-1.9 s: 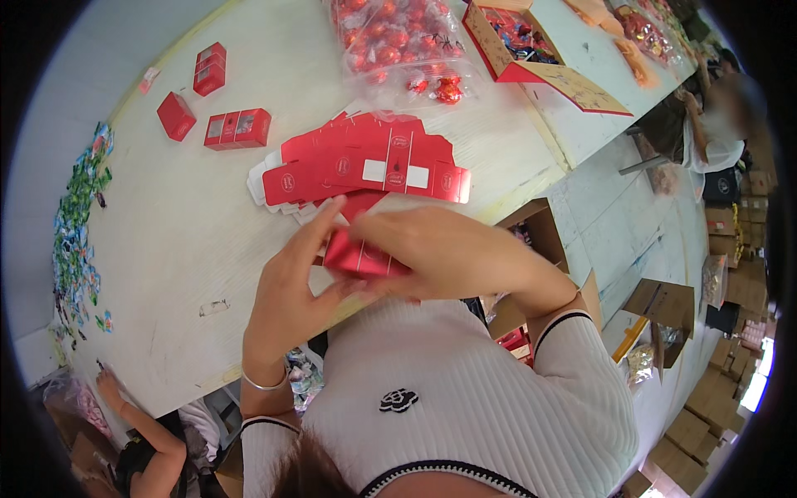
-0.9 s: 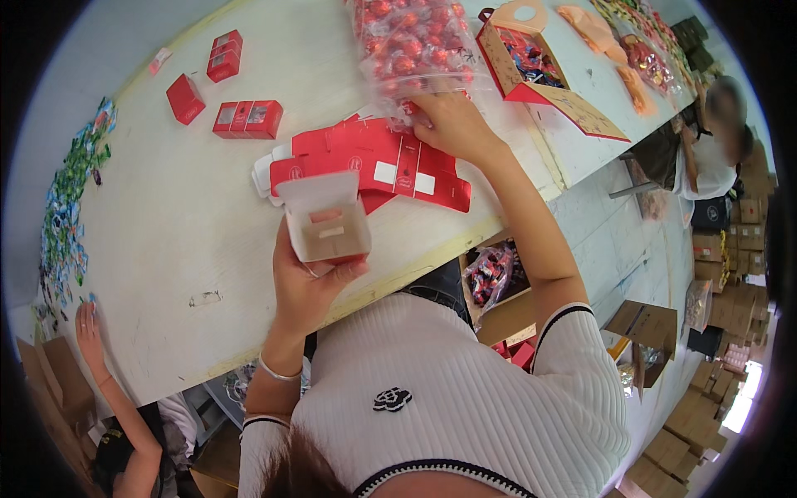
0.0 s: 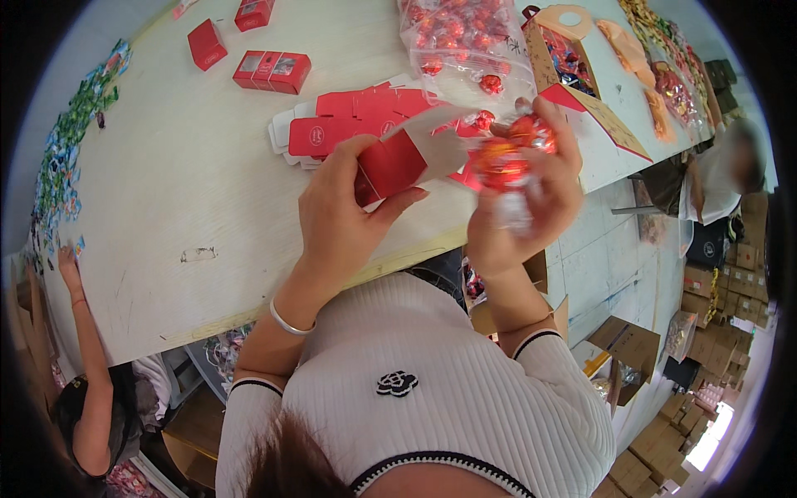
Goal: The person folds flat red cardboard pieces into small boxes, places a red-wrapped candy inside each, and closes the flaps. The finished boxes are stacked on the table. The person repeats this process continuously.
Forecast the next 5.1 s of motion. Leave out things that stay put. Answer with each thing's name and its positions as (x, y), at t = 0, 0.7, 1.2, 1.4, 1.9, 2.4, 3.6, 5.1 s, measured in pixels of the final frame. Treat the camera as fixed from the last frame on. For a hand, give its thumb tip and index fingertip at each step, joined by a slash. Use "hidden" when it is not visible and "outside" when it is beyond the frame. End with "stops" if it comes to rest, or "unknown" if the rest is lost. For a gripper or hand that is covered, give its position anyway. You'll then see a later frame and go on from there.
small red cardboard box: (401, 159) (395, 159) (393, 159) (384, 157) (395, 167) (396, 179) (392, 199) (226, 56)
small red cardboard box: (349, 134) (349, 134) (349, 134) (349, 134) (349, 134) (349, 134) (349, 134) (367, 154)
red-wrapped candy: (533, 134) (458, 169) (392, 153) (388, 166) hidden hidden hidden hidden
left hand: (417, 190)/(374, 143) (426, 193)/(378, 141) (424, 192)/(378, 145) (418, 189)/(372, 144) (427, 203)/(381, 136) (426, 204)/(391, 149) (422, 212)/(393, 137) (374, 198)/(387, 147)
right hand: (480, 182)/(507, 140) (436, 209)/(479, 143) (394, 210)/(415, 130) (409, 205)/(403, 133) (442, 132)/(409, 106) (421, 161)/(419, 127) (425, 169)/(414, 142) (424, 142)/(401, 157)

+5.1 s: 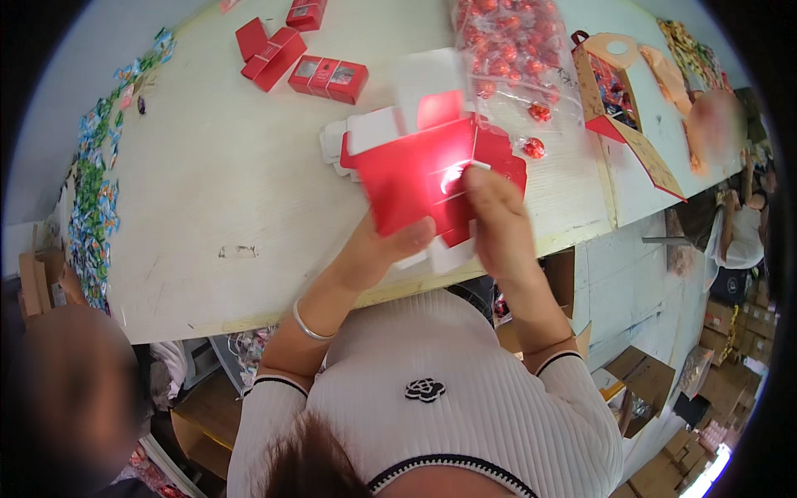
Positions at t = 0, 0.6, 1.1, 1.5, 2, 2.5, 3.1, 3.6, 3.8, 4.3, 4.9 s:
small red cardboard box: (421, 177) (426, 200) (403, 237) (429, 203) (434, 222) (434, 225) (435, 232) (435, 236) (436, 236) (427, 231) (394, 183)
left hand: (427, 222)/(439, 170) (432, 262)/(437, 185) (407, 278)/(412, 189) (450, 211)/(363, 105) (442, 205)/(435, 176) (449, 208)/(413, 168) (455, 208)/(437, 150) (451, 208)/(439, 154) (452, 203)/(441, 155) (439, 203)/(424, 174) (364, 150)/(366, 142)
right hand: (476, 169)/(452, 181) (434, 216)/(450, 152) (410, 247)/(426, 220) (445, 219)/(462, 143) (482, 164)/(477, 152) (458, 182)/(442, 171) (456, 178)/(445, 156) (456, 181)/(448, 163) (462, 189)/(452, 169) (455, 203)/(451, 185) (421, 270)/(407, 220)

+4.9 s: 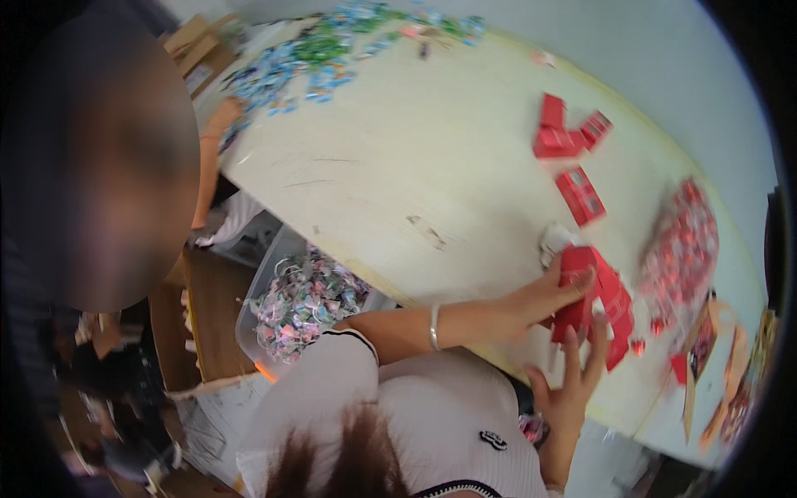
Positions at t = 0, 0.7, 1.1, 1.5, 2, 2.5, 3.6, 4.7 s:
small red cardboard box: (575, 296) (574, 341) (543, 299) (566, 332) (575, 327) (577, 330) (602, 310) (586, 298)
red-wrapped candy: (638, 347) (638, 347) (655, 340) (652, 332) (603, 348) (582, 326) hidden hidden
red-wrapped candy: (658, 327) (658, 327) (656, 320) (655, 325) (625, 375) (649, 350) hidden hidden
left hand: (592, 268)/(567, 255) (540, 359)/(581, 294) (544, 346)/(554, 279) (563, 328)/(585, 291) (568, 322)/(594, 295) (574, 344)/(595, 296) (583, 337)/(598, 284) (577, 306)/(578, 287)
right hand: (542, 360)/(578, 325) (594, 358)/(617, 325) (649, 332)/(658, 328) (652, 329)/(661, 318) (599, 379)/(616, 335) (607, 376)/(658, 338) (618, 329)/(630, 300) (612, 296)/(596, 282)

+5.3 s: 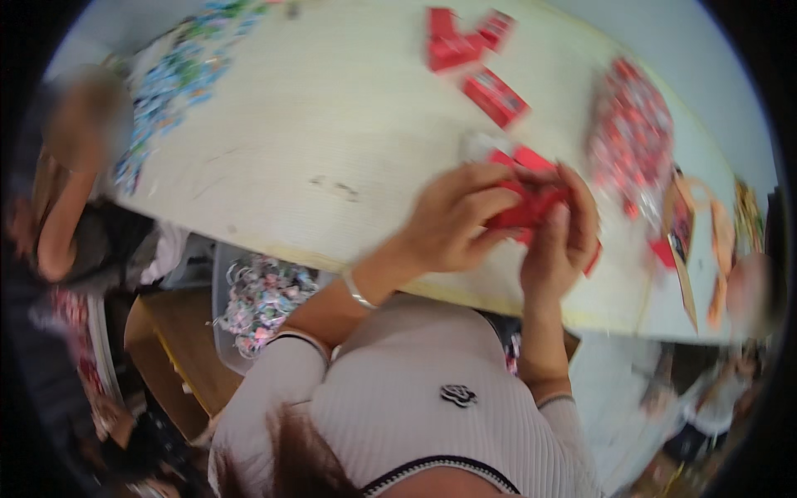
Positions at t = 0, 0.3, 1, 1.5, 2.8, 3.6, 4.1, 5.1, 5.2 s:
small red cardboard box: (528, 209) (515, 226) (515, 226) (491, 226) (500, 218) (490, 233) (495, 218) (490, 44) (492, 53)
left hand: (519, 233)/(518, 201) (525, 253)/(519, 209) (516, 255)/(509, 215) (505, 253)/(526, 177) (518, 244)/(517, 161) (523, 236)/(516, 171) (516, 228)/(515, 173) (509, 71)/(523, 45) (517, 84)/(533, 59)
right hand: (557, 206)/(565, 165) (549, 230)/(541, 205) (553, 221)/(534, 205) (577, 181)/(541, 153) (536, 203)/(532, 172) (535, 216)/(534, 189) (546, 201)/(548, 174) (608, 230)/(612, 221) (609, 227)/(615, 218)

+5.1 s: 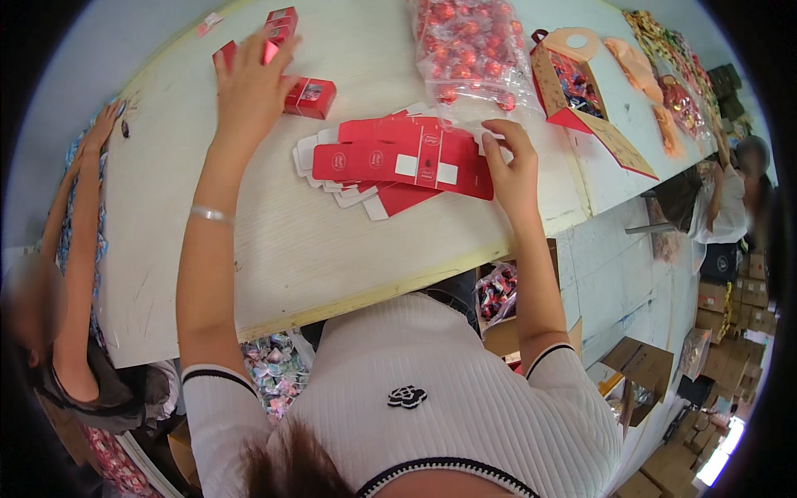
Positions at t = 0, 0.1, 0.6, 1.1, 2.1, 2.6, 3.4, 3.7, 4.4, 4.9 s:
small red cardboard box: (264, 55) (273, 60) (261, 82) stops
small red cardboard box: (405, 166) (405, 166) (412, 138) (347, 212) (360, 244) (403, 228) (389, 220) (388, 230) (384, 230) (400, 337)
left hand: (289, 67)/(285, 36) (307, 71)/(306, 38) (381, 243)/(371, 210) (395, 270)/(388, 172) (387, 274)/(343, 180) (418, 251)/(385, 189) (405, 224)/(353, 134) (410, 230)/(376, 140) (392, 216)/(364, 158) (358, 344)/(392, 278)
right hand: (487, 139)/(487, 127) (488, 135)/(490, 122) (466, 184)/(470, 157) (421, 200)/(422, 169) (366, 240)/(373, 206) (409, 211)/(406, 197) (421, 184)/(403, 177) (403, 192)/(388, 170) (392, 202)/(389, 175) (496, 106)/(503, 99)

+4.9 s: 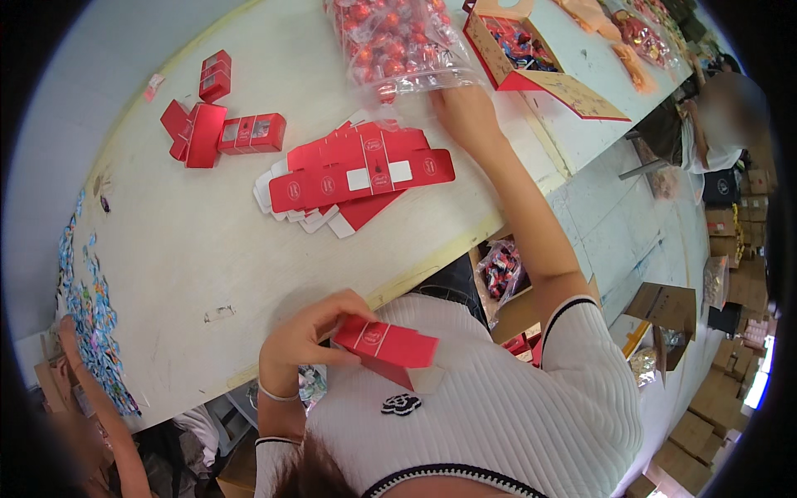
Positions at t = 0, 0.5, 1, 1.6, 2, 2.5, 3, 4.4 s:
small red cardboard box: (389, 349) (339, 283) (326, 213) (365, 189) (372, 200) (354, 188) (341, 188) (354, 239)
red-wrapped candy: (439, 91) (432, 97) (425, 104) (372, 180) hidden hidden hidden hidden
red-wrapped candy: (386, 92) (383, 94) (437, 108) (433, 190) (383, 180) (347, 191) (342, 193) hidden
left hand: (353, 362)/(370, 292) (352, 321)/(327, 263) (344, 232)/(306, 201) (379, 223)/(343, 185) (397, 223)/(360, 183) (381, 210)/(335, 176) (369, 217)/(328, 179) (373, 249)/(334, 208)
right hand: (437, 88)/(442, 79) (389, 103)/(388, 93) (418, 116)/(426, 100) (402, 204)/(393, 144) (374, 195)/(392, 135) (376, 192)/(371, 173) (383, 220)/(355, 153) (363, 236)/(349, 210)

